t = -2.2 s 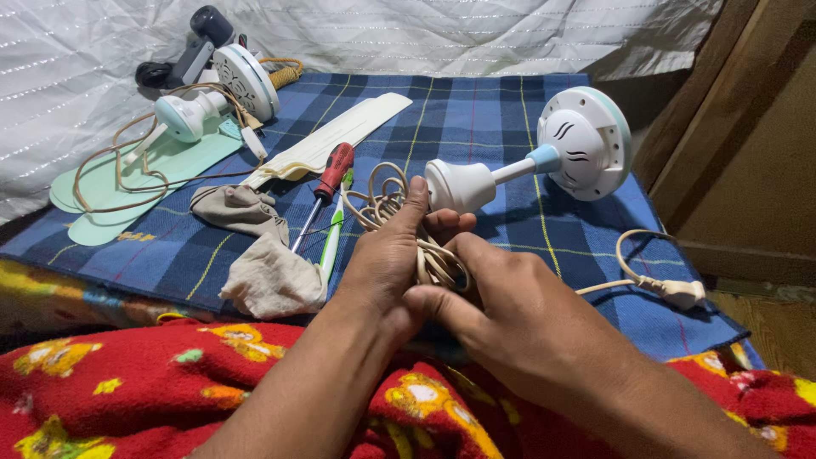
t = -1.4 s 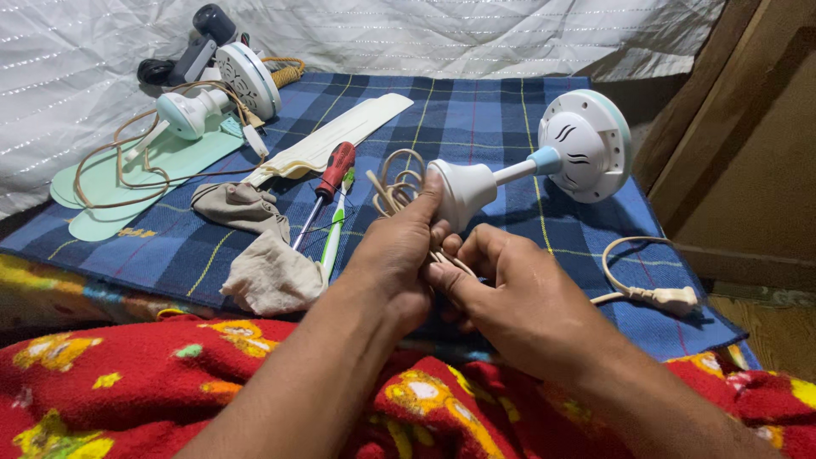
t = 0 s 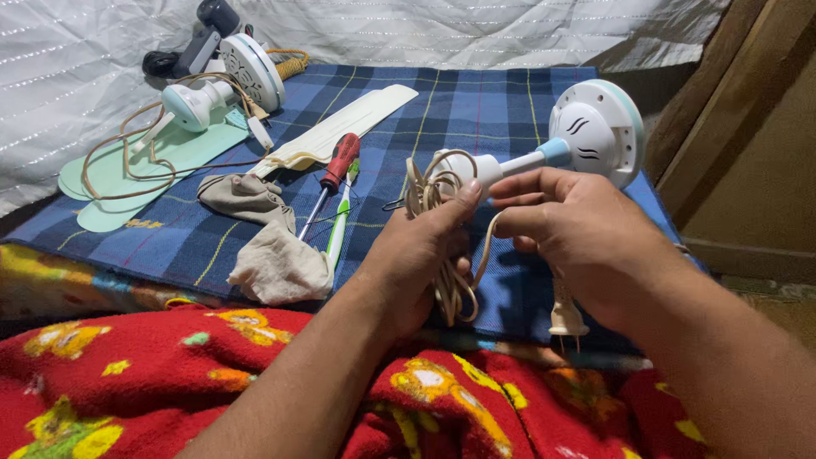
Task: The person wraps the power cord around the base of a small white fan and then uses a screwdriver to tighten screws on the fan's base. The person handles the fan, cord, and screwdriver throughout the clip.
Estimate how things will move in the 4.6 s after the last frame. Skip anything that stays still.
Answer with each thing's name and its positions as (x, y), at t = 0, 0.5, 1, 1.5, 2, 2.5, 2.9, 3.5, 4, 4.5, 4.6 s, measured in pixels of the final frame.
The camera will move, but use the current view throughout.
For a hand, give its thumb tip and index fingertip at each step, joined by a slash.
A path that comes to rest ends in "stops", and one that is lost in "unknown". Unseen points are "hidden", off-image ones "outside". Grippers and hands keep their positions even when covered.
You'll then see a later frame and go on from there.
beige power cord: (440, 236) (424, 230) (443, 232) (446, 235) (444, 236) (444, 244) (461, 248) (449, 245) (438, 239) (423, 225) (424, 225)
left hand: (476, 184)/(477, 210) (443, 181)/(445, 205) (470, 189)/(474, 214) (472, 180)/(482, 199) (450, 172)/(483, 206) (454, 199)/(485, 207) (499, 225)/(505, 205) (486, 228)/(483, 225) (459, 176)/(459, 202) (435, 144)/(447, 178) (433, 155)/(437, 193)
right hand: (494, 222)/(489, 200) (531, 208)/(579, 243) (518, 171)/(505, 176) (514, 160)/(490, 163) (469, 193)/(457, 186) (479, 199)/(456, 196) (433, 197)/(466, 176) (441, 182)/(441, 183) (445, 163)/(431, 149) (449, 218)/(451, 265) (446, 226)/(450, 272)

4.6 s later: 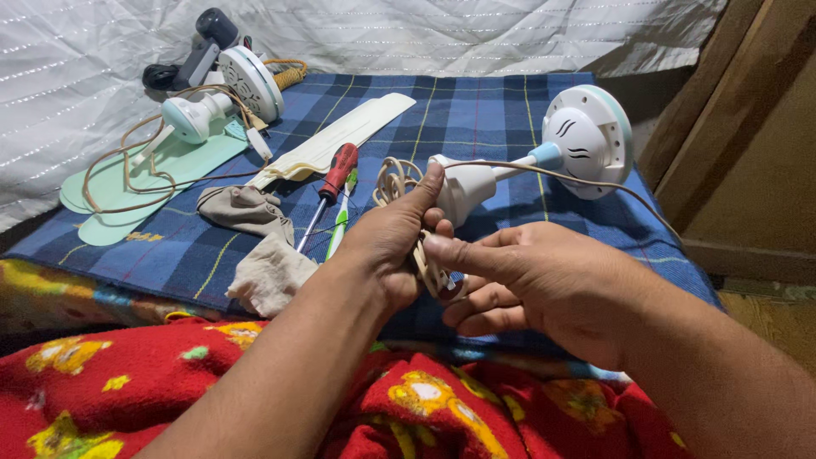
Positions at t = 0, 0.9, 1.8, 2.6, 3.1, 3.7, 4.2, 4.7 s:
beige power cord: (421, 236) (419, 246) (422, 244) (417, 247) (429, 244) (411, 248) (407, 248) (430, 250)
left hand: (429, 167)/(433, 204) (402, 174)/(423, 214) (422, 194)/(440, 206) (422, 193)/(429, 209) (446, 210)/(443, 218) (414, 194)/(415, 208) (405, 193)/(409, 209) (445, 200)/(442, 220)
right hand: (441, 238)/(447, 282) (538, 205)/(531, 178) (445, 255)/(453, 242) (489, 250)/(502, 238) (445, 208)/(429, 167) (557, 153)/(562, 154) (544, 188)/(543, 187) (573, 168)/(576, 184)

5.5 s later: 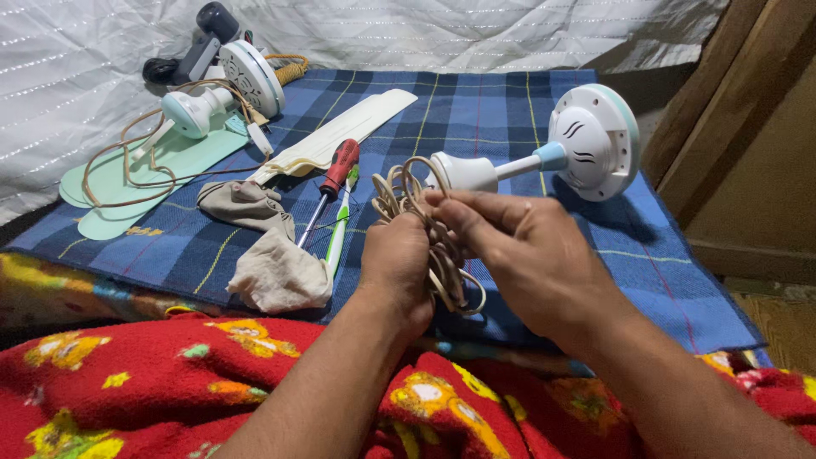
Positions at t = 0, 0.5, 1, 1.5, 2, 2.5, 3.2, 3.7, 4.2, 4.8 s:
small white fan with blue collar: (548, 158) (548, 158) (548, 158) (548, 158) (548, 158) (548, 158) (548, 158) (548, 158) (553, 152) (396, 102)
beige power cord: (435, 237) (441, 242) (432, 237) (441, 233) (434, 234) (442, 220) (476, 209) (496, 202) (495, 215) (465, 205)
left hand: (429, 199)/(445, 198) (428, 152)/(465, 190) (417, 180)/(432, 200) (447, 181)/(453, 191) (446, 189)/(455, 196) (439, 177)/(484, 186) (484, 158)/(505, 194) (435, 129)/(413, 142) (483, 165)/(465, 181) (405, 111)/(405, 131)
right hand: (447, 215)/(429, 206) (450, 208)/(442, 200) (459, 225)/(466, 230) (484, 209)/(481, 223) (444, 224)/(444, 226) (437, 235)/(442, 234) (462, 238)/(454, 246) (504, 237)/(518, 215) (514, 251)/(521, 222) (489, 235)/(489, 210)

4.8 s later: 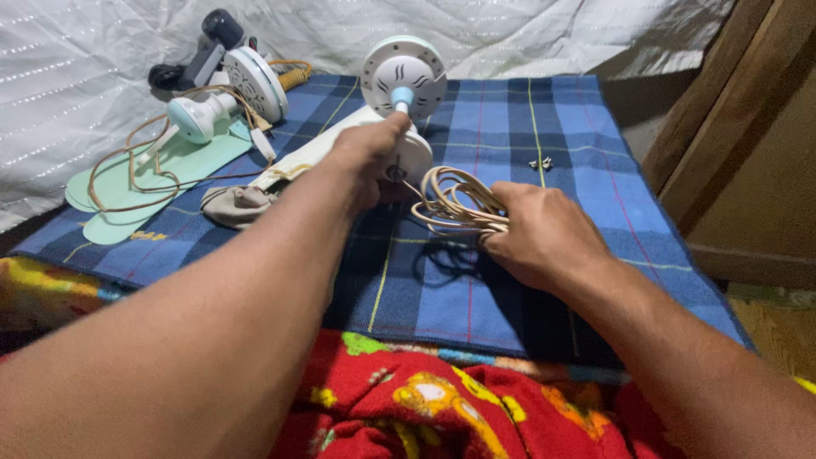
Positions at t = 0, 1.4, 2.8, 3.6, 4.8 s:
small white fan with blue collar: (402, 105) (399, 127) stops
beige power cord: (469, 208) (464, 234) (468, 226) (472, 229) (472, 217)
thin black twist tie: (338, 225) (338, 225) (338, 225) (350, 242) hidden
left hand: (410, 113)/(410, 134) (449, 191)/(465, 214) (326, 199)/(331, 176) (340, 204)/(333, 194) (439, 226)/(431, 229)
right hand: (493, 238)/(493, 213) (443, 244)/(437, 257) (448, 235)/(459, 258) (450, 242)/(466, 261) (450, 224)/(453, 244)

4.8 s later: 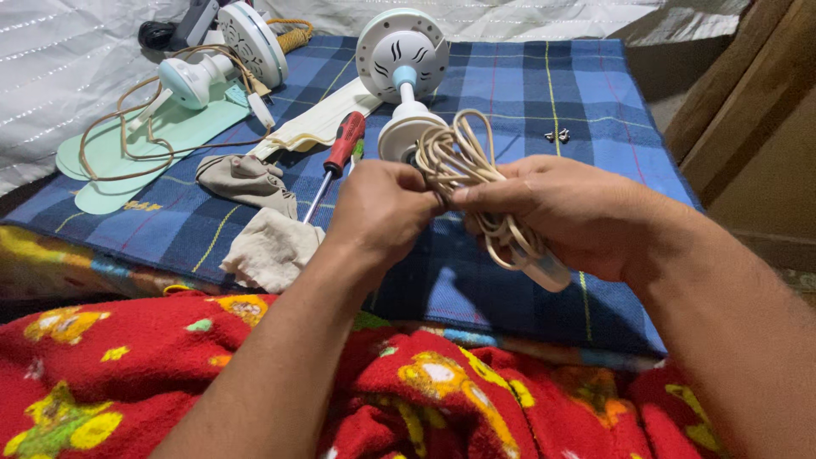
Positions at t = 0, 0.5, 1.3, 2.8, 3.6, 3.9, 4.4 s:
beige power cord: (482, 189) (489, 195) (478, 204) (484, 207) (477, 190) (481, 196) (493, 195)
thin black twist tie: hidden (515, 151) (491, 161) (478, 187) (465, 176) (464, 189) (458, 189)
left hand: (445, 199)/(436, 202) (445, 208)/(443, 223) (470, 182)/(443, 183) (465, 170)/(461, 181) (446, 173)/(441, 185) (454, 181)/(442, 196) (455, 199)/(442, 174)
right hand: (458, 195)/(461, 217) (470, 209)/(477, 229) (462, 221)/(470, 241) (479, 199)/(464, 213) (471, 192)/(457, 204) (477, 182)/(462, 196) (481, 175)/(479, 184)

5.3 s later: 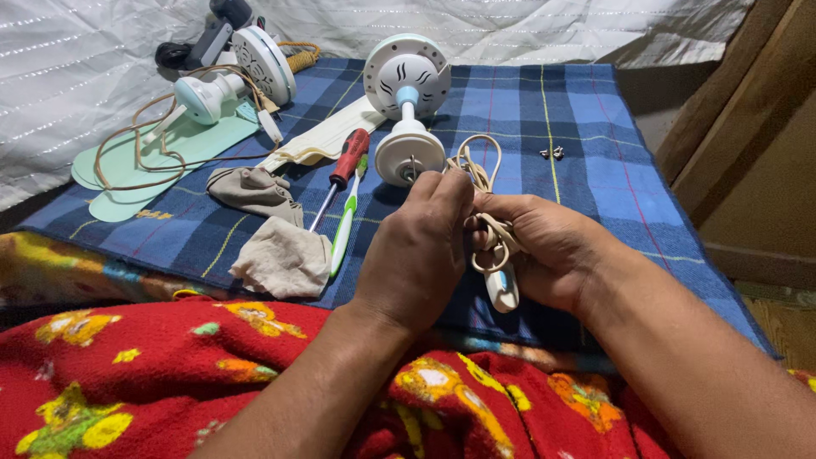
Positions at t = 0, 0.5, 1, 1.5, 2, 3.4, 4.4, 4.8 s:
beige power cord: (486, 214) (487, 210) (482, 214) (486, 216) (484, 203) (474, 196) (476, 196) (465, 194)
left hand: (464, 208)/(463, 194) (462, 198)/(462, 203) (455, 200)/(455, 202) (465, 213)/(461, 202) (458, 189)/(449, 202) (456, 198)/(448, 193) (471, 203)/(444, 190) (455, 201)/(458, 202)
right hand: (473, 198)/(465, 209) (485, 183)/(464, 205) (474, 188)/(457, 205) (475, 191)/(462, 204) (481, 196)/(469, 209) (472, 210)/(458, 222) (487, 195)/(463, 208) (474, 203)/(450, 205)

